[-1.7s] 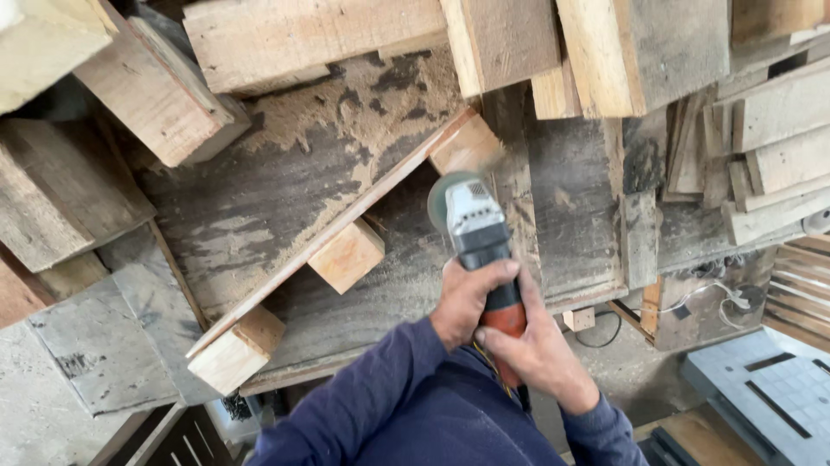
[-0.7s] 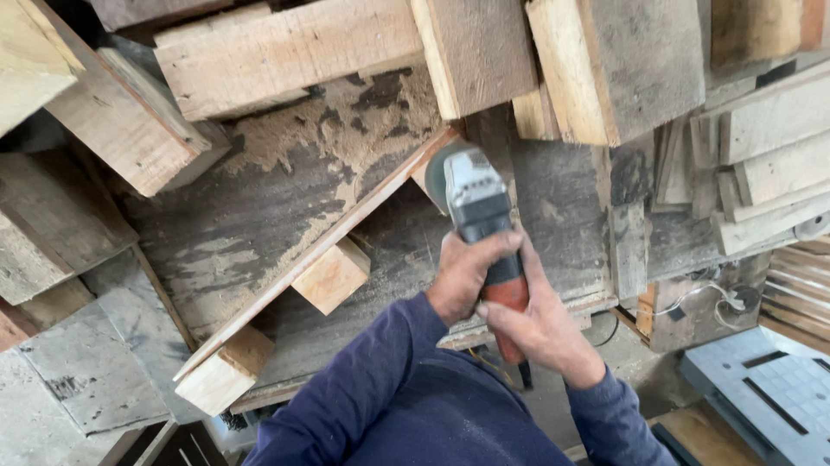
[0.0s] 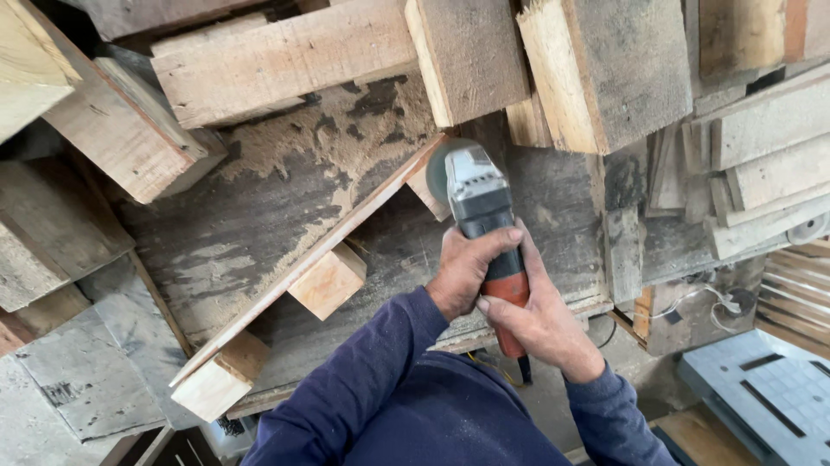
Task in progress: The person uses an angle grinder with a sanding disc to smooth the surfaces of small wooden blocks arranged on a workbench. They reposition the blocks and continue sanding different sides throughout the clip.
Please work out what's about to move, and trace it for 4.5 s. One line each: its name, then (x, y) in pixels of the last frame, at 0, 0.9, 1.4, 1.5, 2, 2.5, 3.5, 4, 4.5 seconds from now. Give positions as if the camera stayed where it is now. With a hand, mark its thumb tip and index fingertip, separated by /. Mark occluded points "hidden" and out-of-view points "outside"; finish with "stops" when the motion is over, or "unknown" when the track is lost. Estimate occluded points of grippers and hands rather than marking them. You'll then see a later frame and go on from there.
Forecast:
angle grinder with sanding disc: (489, 228) (503, 267) (505, 250) (504, 266) (502, 250) (484, 280) (481, 283) (526, 255) (488, 281)
left hand: (516, 241)/(512, 235) (531, 261)/(524, 248) (531, 267)/(527, 258) (529, 264)/(522, 250) (530, 269)/(526, 262) (509, 279)/(504, 263) (503, 289)/(502, 277) (554, 260)/(548, 246) (512, 291)/(507, 276)
right hand: (489, 306)/(527, 233) (497, 324)/(534, 251) (500, 327)/(535, 257) (498, 327)/(537, 253) (499, 338)/(533, 264) (481, 343)/(514, 264) (485, 347)/(509, 270) (523, 316)/(558, 242) (492, 347)/(514, 270)

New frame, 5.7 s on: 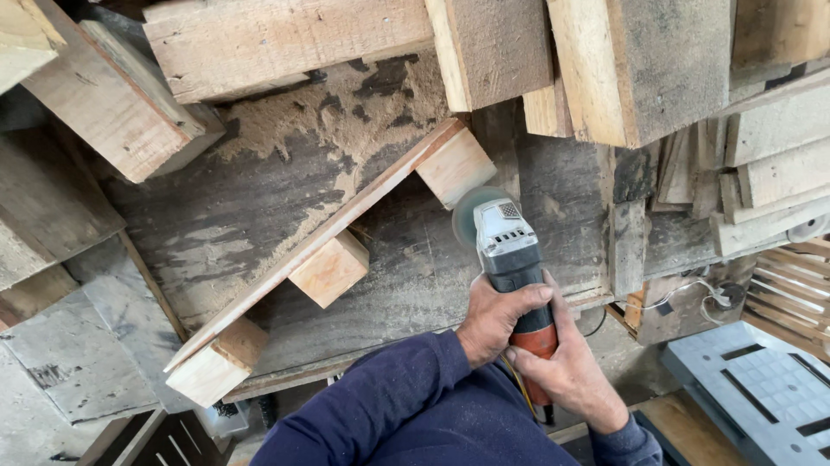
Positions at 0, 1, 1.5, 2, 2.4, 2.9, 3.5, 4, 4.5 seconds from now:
angle grinder with sanding disc: (519, 281) (514, 278) (494, 301) (498, 300) (475, 303) (470, 279) (514, 320) (511, 299) (500, 287)
left hand: (546, 291)/(539, 279) (543, 292)/(535, 273) (521, 311)/(514, 290) (521, 313)/(517, 297) (501, 311)/(496, 293) (492, 288)/(488, 277) (539, 331)/(534, 318) (536, 308)/(531, 292) (526, 295)/(521, 274)
right hand: (510, 353)/(550, 272) (511, 348)/(548, 265) (503, 369)/(525, 282) (501, 374)/(529, 291) (480, 378)/(506, 289) (477, 362)/(502, 271) (516, 389)/(543, 312) (513, 375)/(546, 289) (505, 359)/(530, 266)

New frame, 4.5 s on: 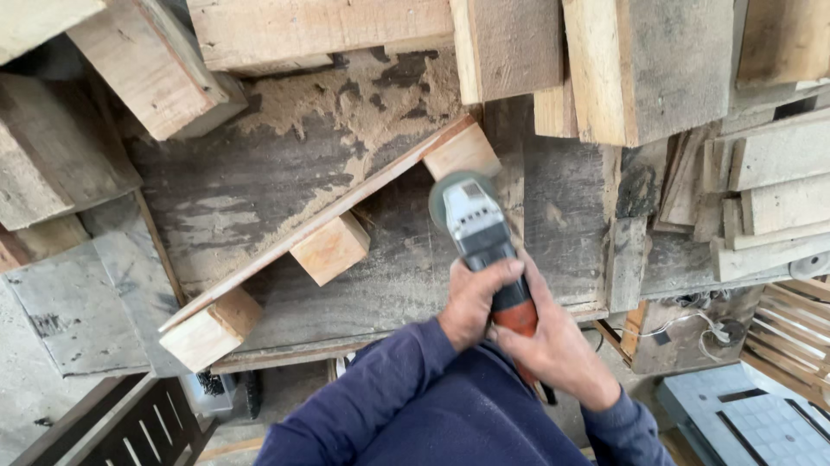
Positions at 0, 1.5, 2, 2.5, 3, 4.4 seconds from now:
angle grinder with sanding disc: (493, 260) (548, 277) (507, 304) (489, 296) (500, 307) (522, 374)
wooden slat with three attached blocks: (322, 232) (322, 232) (322, 232) (322, 232) (322, 232) (250, 241)
left hand: (517, 266)/(514, 250) (576, 298)/(564, 273) (529, 359)/(500, 284) (439, 398)/(443, 363) (424, 401)/(433, 349) (306, 283)/(342, 229)
right hand: (493, 329)/(523, 243) (532, 334)/(557, 289) (495, 313)/(507, 278) (488, 307)/(463, 288) (495, 325)/(479, 297) (505, 395)/(500, 357)

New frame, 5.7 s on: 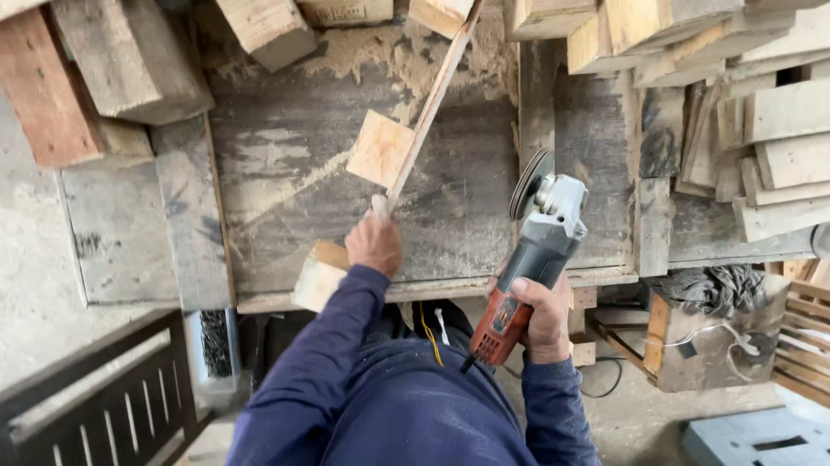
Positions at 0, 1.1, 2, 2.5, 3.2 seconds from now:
angle grinder with sanding disc: (534, 263) (495, 249) (488, 231) (459, 207) (431, 239)
wooden slat with three attached blocks: (401, 158) (372, 169) (361, 165) (365, 195) (365, 195)
left hand: (395, 209)/(382, 204) (355, 220)/(346, 214) (386, 230)/(358, 200) (491, 321)/(466, 282) (451, 335)/(418, 295)
right hand: (520, 277)/(509, 257) (474, 273)/(476, 248) (465, 255)/(477, 226) (456, 224)/(453, 207) (423, 270)/(420, 214)

